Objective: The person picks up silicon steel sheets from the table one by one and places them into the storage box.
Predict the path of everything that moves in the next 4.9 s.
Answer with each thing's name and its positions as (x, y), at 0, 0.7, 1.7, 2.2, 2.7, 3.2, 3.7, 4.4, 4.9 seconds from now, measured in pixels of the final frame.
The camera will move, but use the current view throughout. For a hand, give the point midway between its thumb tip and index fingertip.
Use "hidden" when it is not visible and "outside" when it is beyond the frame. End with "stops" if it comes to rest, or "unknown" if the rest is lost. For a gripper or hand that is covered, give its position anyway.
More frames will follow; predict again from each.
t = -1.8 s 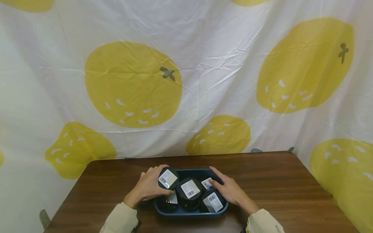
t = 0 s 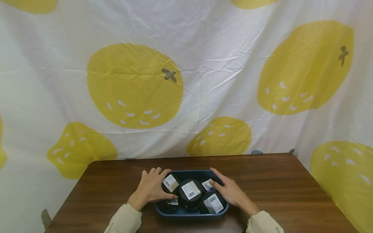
left hand: (177, 180) (177, 180) (177, 180) (177, 180) (176, 180) (171, 179) (160, 181) (150, 184) (149, 186)

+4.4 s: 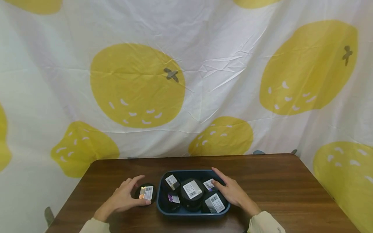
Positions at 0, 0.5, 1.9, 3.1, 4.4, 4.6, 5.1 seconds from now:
black labeled silicon steel disc: (146, 194) (146, 194) (146, 194) (145, 192) (144, 186) (144, 184) (149, 181)
left hand: (151, 184) (151, 186) (154, 190) (153, 189) (153, 182) (153, 180) (158, 177)

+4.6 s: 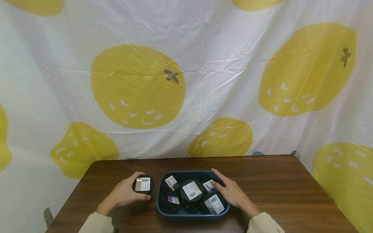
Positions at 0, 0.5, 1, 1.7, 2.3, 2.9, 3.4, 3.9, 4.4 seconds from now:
black labeled silicon steel disc: (143, 184) (148, 182) (157, 179) (169, 178) (177, 179) (180, 182) (181, 184) stops
left hand: (152, 181) (158, 178) (166, 175) (177, 174) (185, 176) (187, 179) stops

